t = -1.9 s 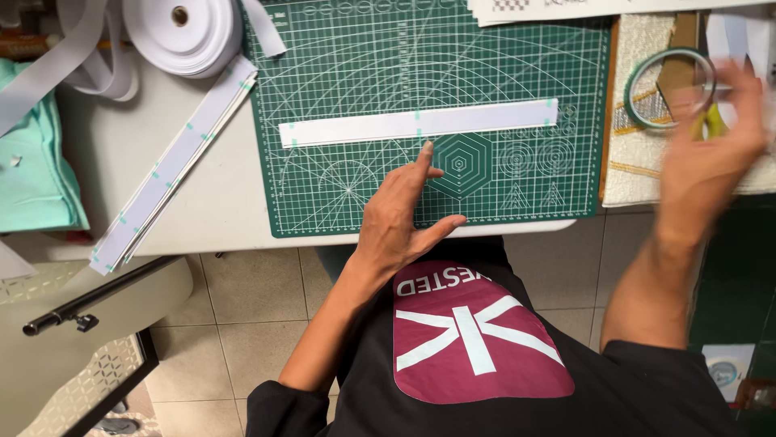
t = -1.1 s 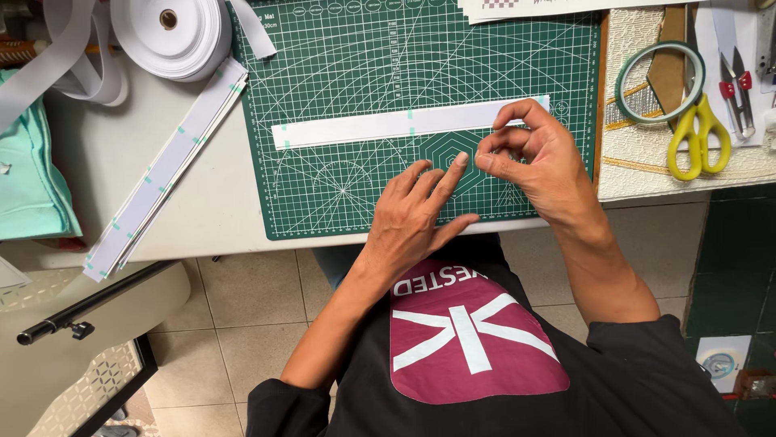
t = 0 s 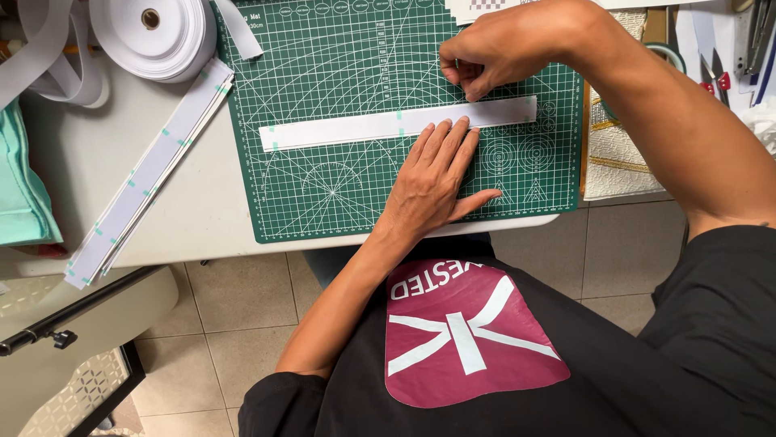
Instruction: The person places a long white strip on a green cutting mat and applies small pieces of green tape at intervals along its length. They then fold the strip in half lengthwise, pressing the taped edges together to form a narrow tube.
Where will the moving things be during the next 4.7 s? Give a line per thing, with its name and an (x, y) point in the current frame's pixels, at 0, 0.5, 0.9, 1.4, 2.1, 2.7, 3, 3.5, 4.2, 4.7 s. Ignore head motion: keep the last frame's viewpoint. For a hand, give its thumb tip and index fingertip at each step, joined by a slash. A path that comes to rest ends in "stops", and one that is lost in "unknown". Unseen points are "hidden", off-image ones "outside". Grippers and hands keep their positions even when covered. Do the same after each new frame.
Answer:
left hand: (501, 194)/(471, 130) (503, 194)/(473, 130) (504, 198)/(474, 130) (504, 200)/(472, 130) (508, 203)/(473, 124) (510, 198)/(473, 128) (511, 201)/(474, 134) stops
right hand: (471, 100)/(468, 82) (461, 102)/(453, 83) (462, 100)/(453, 81) (461, 101)/(452, 82) (456, 96)/(447, 72) (494, 120)/(485, 108) (490, 126)/(482, 111) (480, 134)/(474, 115) (479, 126)/(474, 113) (490, 122)/(481, 115)

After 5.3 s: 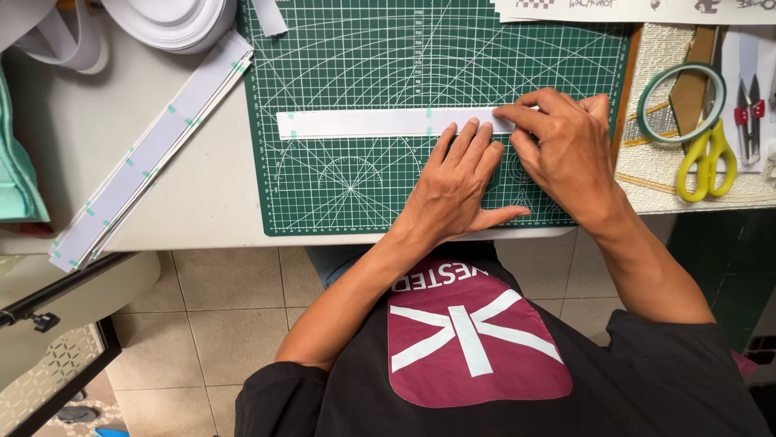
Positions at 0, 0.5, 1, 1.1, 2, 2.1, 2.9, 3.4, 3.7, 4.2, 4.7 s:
left hand: (529, 212)/(492, 144) (528, 211)/(491, 141) (526, 212)/(489, 143) (526, 211)/(489, 142) (502, 205)/(481, 124) (504, 210)/(481, 125) (469, 162)/(477, 135) (484, 159)/(477, 149) (481, 166)/(478, 163) (471, 170)/(489, 146) (457, 162)/(485, 142)
right hand: (513, 126)/(501, 113) (511, 132)/(501, 118) (509, 142)/(497, 118) (508, 140)/(495, 116) (517, 126)/(513, 98) (518, 130)/(517, 110) (499, 144)/(527, 128) (506, 152)/(537, 139) (506, 158)/(527, 136) (527, 109)/(531, 91) (497, 116)/(503, 99)

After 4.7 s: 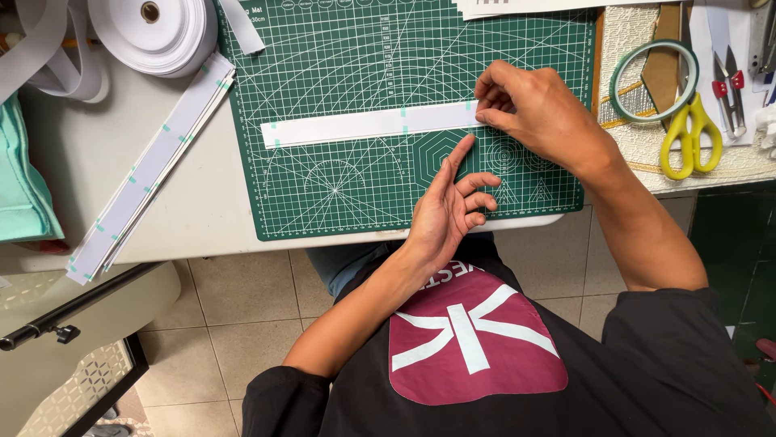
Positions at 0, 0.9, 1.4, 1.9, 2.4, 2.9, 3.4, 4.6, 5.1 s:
left hand: (443, 159)/(471, 138) (442, 156)/(473, 137) (447, 165)/(480, 150) (454, 149)/(457, 116) (451, 156)/(458, 117) (453, 156)/(459, 117) (451, 155)/(459, 116) (451, 154)/(458, 117) (443, 155)/(448, 127)
right hand: (478, 111)/(483, 94) (468, 116)/(477, 95) (468, 115)/(476, 94) (469, 112)/(475, 96) (498, 144)/(486, 124) (492, 154)/(476, 130) (493, 153)/(476, 128) (499, 148)/(480, 128) (486, 151)/(476, 125)

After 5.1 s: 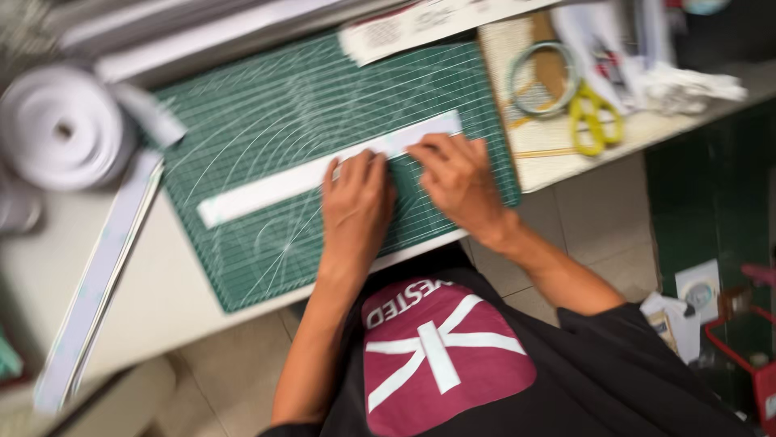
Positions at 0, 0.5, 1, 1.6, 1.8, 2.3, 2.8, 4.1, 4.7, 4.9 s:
green tape roll: (542, 79) (542, 79) (426, 143) (338, 239) (343, 239) (348, 264) (358, 277) (387, 310) (376, 292) (364, 289)
left hand: (387, 183)/(384, 156) (383, 173)/(377, 157) (427, 204)/(368, 123) (392, 245)/(341, 184) (391, 247)/(348, 190) (383, 272)/(355, 221) (401, 288)/(364, 230) (396, 323)/(383, 243) (392, 304)/(370, 218) (387, 299)/(365, 212)
right hand: (426, 169)/(409, 149) (530, 132)/(540, 107) (454, 182)/(452, 166) (400, 217)/(390, 193) (383, 227)/(373, 202) (384, 251)/(379, 235) (387, 240)/(387, 230) (380, 254)/(368, 246) (603, 85)/(624, 60) (614, 68)/(622, 53)

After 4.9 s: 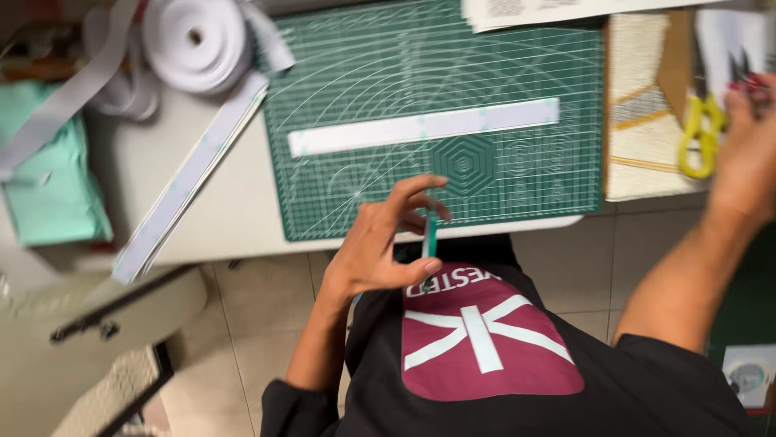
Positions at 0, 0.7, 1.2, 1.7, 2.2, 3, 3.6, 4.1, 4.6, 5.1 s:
green tape roll: (432, 243) (416, 244) (416, 245) (418, 246) (418, 248) (420, 234) (432, 238) (430, 247) (429, 254) (412, 245)
red thread snips: (746, 83) (450, 200) (448, 198) (447, 198) (451, 198) (471, 187) (485, 172) (482, 174) (474, 166) (446, 200)
left hand: (439, 266)/(437, 179) (436, 264)/(431, 171) (436, 265)/(435, 174) (438, 269)/(439, 178) (435, 270)/(437, 176) (448, 259)/(425, 175) (453, 265)/(440, 186) (448, 268)/(439, 185) (445, 276)/(442, 188) (426, 265)/(421, 180)
right hand: (737, 98)/(751, 83) (471, 191)/(456, 212) (463, 190)/(461, 214) (464, 195)/(462, 212) (470, 195)/(469, 212) (442, 207)/(444, 203) (454, 188)/(452, 183) (452, 190)/(453, 186) (444, 195)/(444, 192) (459, 196)/(455, 207)

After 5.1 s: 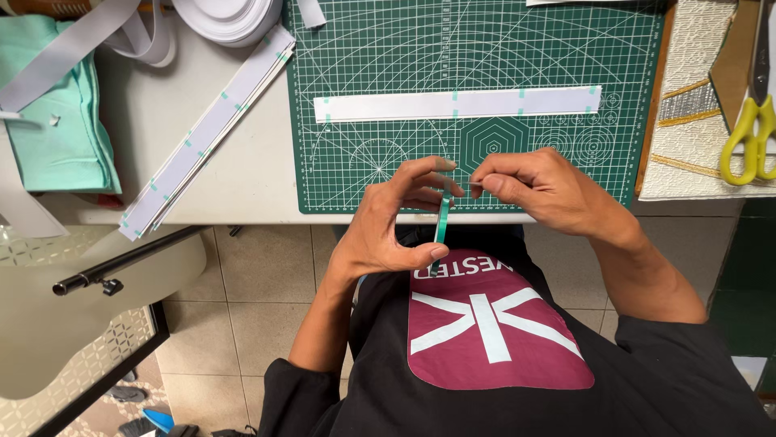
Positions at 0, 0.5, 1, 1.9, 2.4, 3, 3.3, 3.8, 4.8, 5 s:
green tape roll: (441, 228) (445, 233) (445, 233) (482, 178) (685, 100) (698, 95) stops
red thread snips: (475, 185) (466, 186) (465, 188) (526, 227) (711, 148) hidden hidden hidden hidden hidden
left hand: (446, 250)/(448, 161) (453, 257)/(457, 166) (452, 259)/(457, 168) (460, 224)/(404, 126) (391, 178)/(334, 131) (441, 205)/(391, 142) (454, 214)/(409, 149) (455, 206)/(423, 147) (450, 182)/(398, 113) (454, 189)/(406, 116)
right hand: (485, 182)/(477, 193) (478, 186)/(469, 193) (476, 188)/(470, 193) (488, 222)/(494, 209) (668, 148)/(705, 121) (657, 103)/(670, 85) (443, 158)/(441, 126) (440, 152)/(452, 121) (396, 83)/(402, 65) (394, 82)/(398, 63)

